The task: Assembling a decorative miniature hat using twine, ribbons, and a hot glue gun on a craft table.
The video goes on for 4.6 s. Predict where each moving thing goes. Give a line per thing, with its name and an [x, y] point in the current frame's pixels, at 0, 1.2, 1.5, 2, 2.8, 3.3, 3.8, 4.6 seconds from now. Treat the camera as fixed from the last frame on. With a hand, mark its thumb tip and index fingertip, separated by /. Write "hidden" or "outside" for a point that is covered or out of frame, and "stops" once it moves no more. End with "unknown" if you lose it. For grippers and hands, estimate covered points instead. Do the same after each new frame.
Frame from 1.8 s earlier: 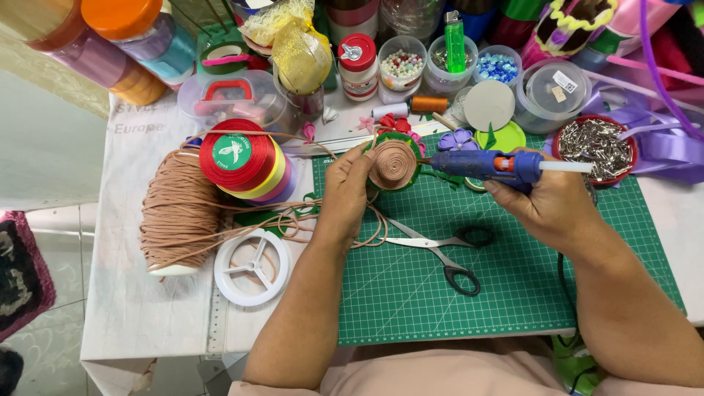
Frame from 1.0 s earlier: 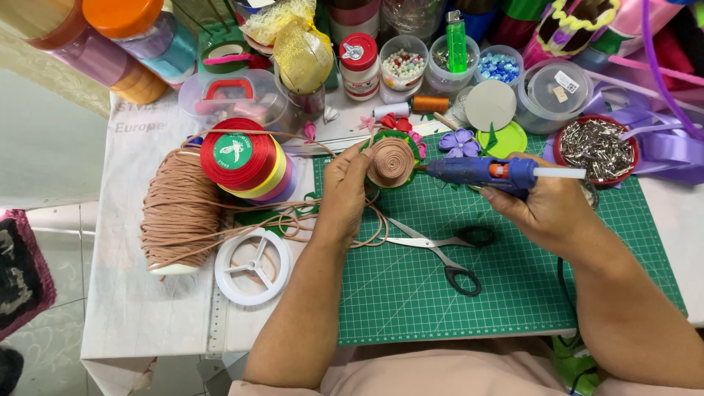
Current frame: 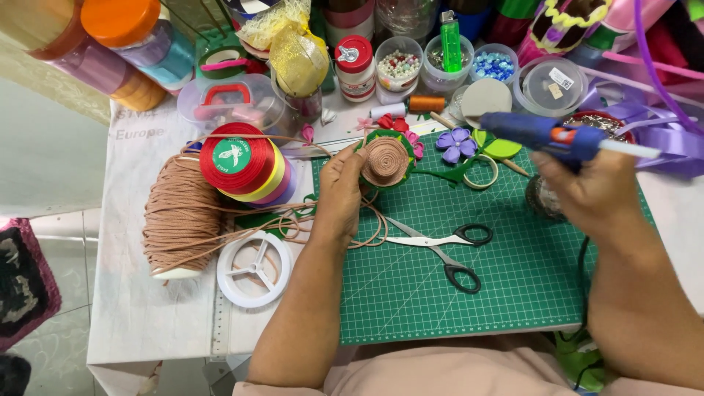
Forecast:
miniature twine hat with green brim: [385, 160] [400, 172] [421, 207] [417, 216] [412, 202] [413, 201] [415, 203] [414, 206]
blue hot glue gun: [550, 136] [636, 205] stops
loose tan twine strand: [368, 224] [373, 228] [310, 218] [302, 222] stops
left hand: [366, 149]/[383, 140] [379, 158]/[393, 147] [408, 185]/[428, 176] [404, 194]/[427, 182] [396, 179]/[412, 171] [400, 179]/[413, 168] [402, 180]/[417, 171] [406, 182]/[427, 175]
right hand: [541, 159]/[549, 163] [679, 253]/outside [501, 169]/[490, 152] [456, 176]/[451, 166] [444, 171]/[430, 173] [443, 170]/[429, 171] [441, 171]/[431, 172] [443, 174]/[420, 182]

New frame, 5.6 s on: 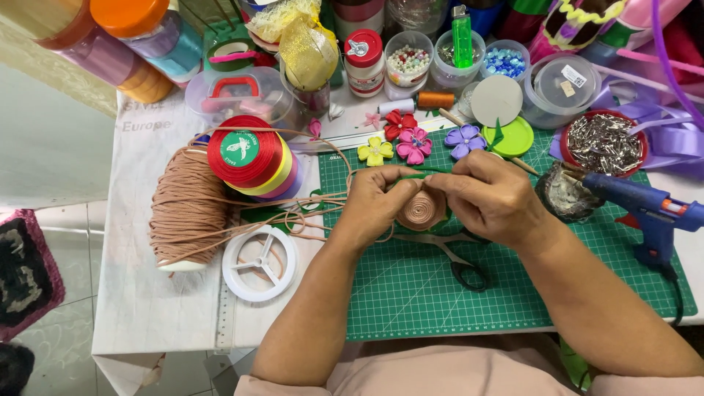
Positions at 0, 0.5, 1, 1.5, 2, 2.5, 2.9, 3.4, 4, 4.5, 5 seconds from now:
miniature twine hat with green brim: [420, 206] [415, 200] [415, 199] [415, 197] [418, 200] [419, 198] [420, 197] [432, 204] [438, 209] [440, 211] [440, 197]
left hand: [416, 186]/[433, 176] [406, 175]/[421, 165] [408, 175]/[418, 166] [407, 174]/[417, 167] [415, 175]/[426, 161] [412, 172]/[424, 157] [410, 182]/[428, 158] [412, 195]/[424, 143] [417, 198]/[429, 140] [422, 199]/[428, 137] [418, 186]/[406, 130]
right hand: [448, 175]/[427, 179] [449, 168]/[439, 173] [444, 171]/[432, 179] [440, 172]/[427, 177] [440, 175]/[428, 178] [449, 174]/[427, 176] [449, 177]/[431, 177] [445, 180]/[446, 161] [444, 187]/[448, 166] [446, 191]/[447, 167] [450, 174]/[457, 151]

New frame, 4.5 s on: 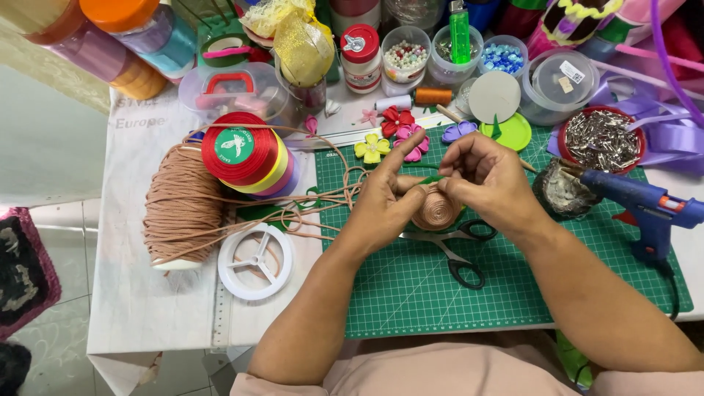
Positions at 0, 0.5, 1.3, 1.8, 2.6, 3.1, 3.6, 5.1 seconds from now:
miniature twine hat with green brim: [437, 207] [437, 193] [441, 202] [444, 204] [431, 183] [431, 207] [420, 198] [409, 194]
left hand: [418, 194]/[425, 131] [415, 182]/[403, 125] [420, 188]/[413, 129] [424, 192]/[417, 132] [406, 178]/[408, 138] [425, 187]/[418, 141] [407, 179]/[397, 131] [403, 171]/[387, 128]
right hand: [443, 186]/[444, 162] [447, 169]/[454, 146] [446, 178]/[454, 152] [443, 181]/[447, 152] [450, 164]/[444, 151] [434, 190]/[429, 176] [442, 169]/[439, 163] [437, 174]/[425, 177]

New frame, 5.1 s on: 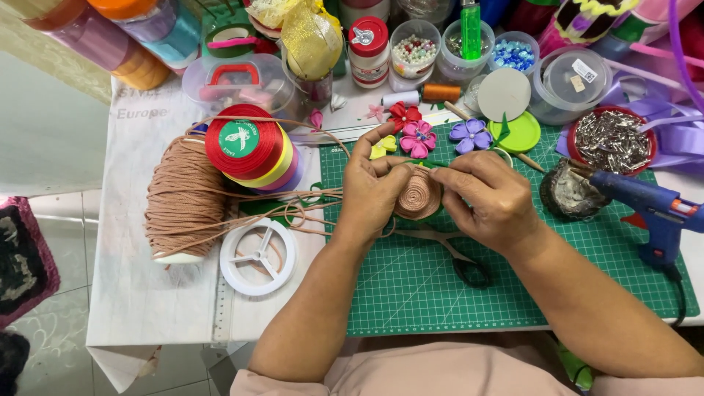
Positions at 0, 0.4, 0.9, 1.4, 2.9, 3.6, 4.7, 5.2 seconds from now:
miniature twine hat with green brim: [416, 192] [416, 189] [417, 188] [426, 195] [436, 199] [434, 194] [436, 203] [432, 188]
left hand: [410, 168]/[395, 124] [408, 165]/[392, 123] [410, 164]/[394, 125] [420, 170]/[397, 125] [433, 180]/[405, 125] [423, 175]/[406, 129] [433, 183]/[405, 131] [425, 167]/[396, 126]
right hand: [445, 173]/[433, 175] [446, 175]/[433, 172] [444, 177]/[431, 166] [440, 172]/[441, 168] [446, 180]/[461, 158] [448, 176]/[456, 147] [445, 181]/[453, 155] [447, 169]/[459, 143]

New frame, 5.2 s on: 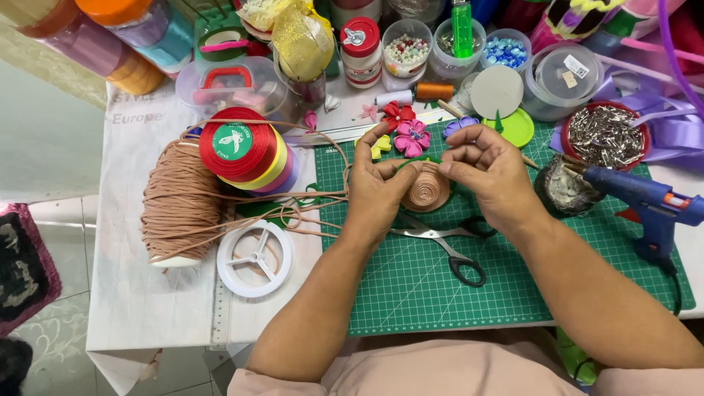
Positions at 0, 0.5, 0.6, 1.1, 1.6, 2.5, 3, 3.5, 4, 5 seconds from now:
miniature twine hat with green brim: [426, 187] [427, 190] [426, 190] [428, 191] [435, 185] [439, 189] [442, 169] [440, 165] [439, 172] [441, 165]
loose tan twine strand: [310, 207] [312, 206] [313, 206] [311, 206] [311, 207] [313, 206] [315, 205] [316, 214] [321, 226] [324, 224]
left hand: [418, 166]/[389, 126] [422, 167]/[392, 127] [421, 168]/[390, 128] [423, 171]/[393, 127] [417, 161]/[395, 125] [422, 169]/[388, 121] [404, 151]/[393, 125] [416, 167]/[386, 123] stops
right hand: [440, 167]/[451, 141] [436, 171]/[449, 139] [435, 174]/[447, 142] [434, 175]/[452, 145] [444, 164]/[466, 138] [440, 165]/[459, 134] [458, 143]/[476, 125] [453, 146]/[471, 127] [451, 150]/[472, 130] [452, 144]/[474, 122]

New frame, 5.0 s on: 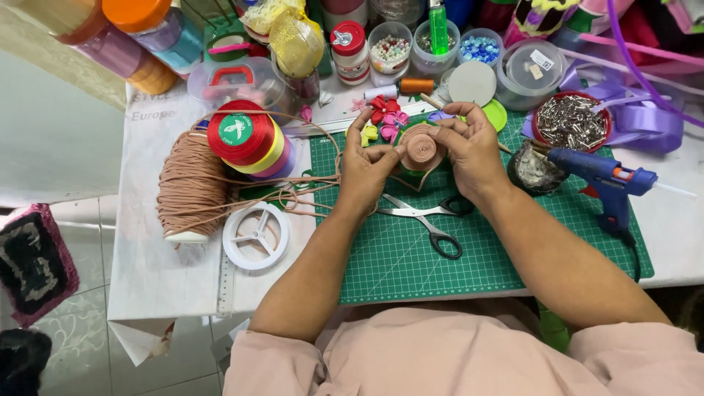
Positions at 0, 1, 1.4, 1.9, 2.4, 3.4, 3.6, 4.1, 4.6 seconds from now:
miniature twine hat with green brim: [419, 147] [335, 152] [359, 133] stops
loose tan twine strand: [310, 190] [349, 191] [350, 191] [346, 182] stops
yellow ribbon flower: [368, 133] [368, 133] [377, 110] stops
left hand: [401, 149]/[369, 112] [315, 150]/[319, 128] [346, 141]/[340, 113] [337, 117]/[343, 117] [450, 312]/[441, 269] [419, 156]/[417, 137] [420, 156]/[416, 136] [346, 133]/[362, 158] [415, 162]/[410, 156]
right hand: [428, 128]/[448, 109] [411, 156]/[409, 150] [423, 140]/[420, 136] [427, 132]/[426, 137] [454, 112]/[444, 142] [474, 116]/[442, 134] [467, 120]/[436, 138] [459, 121]/[429, 138] [439, 137]/[418, 141]

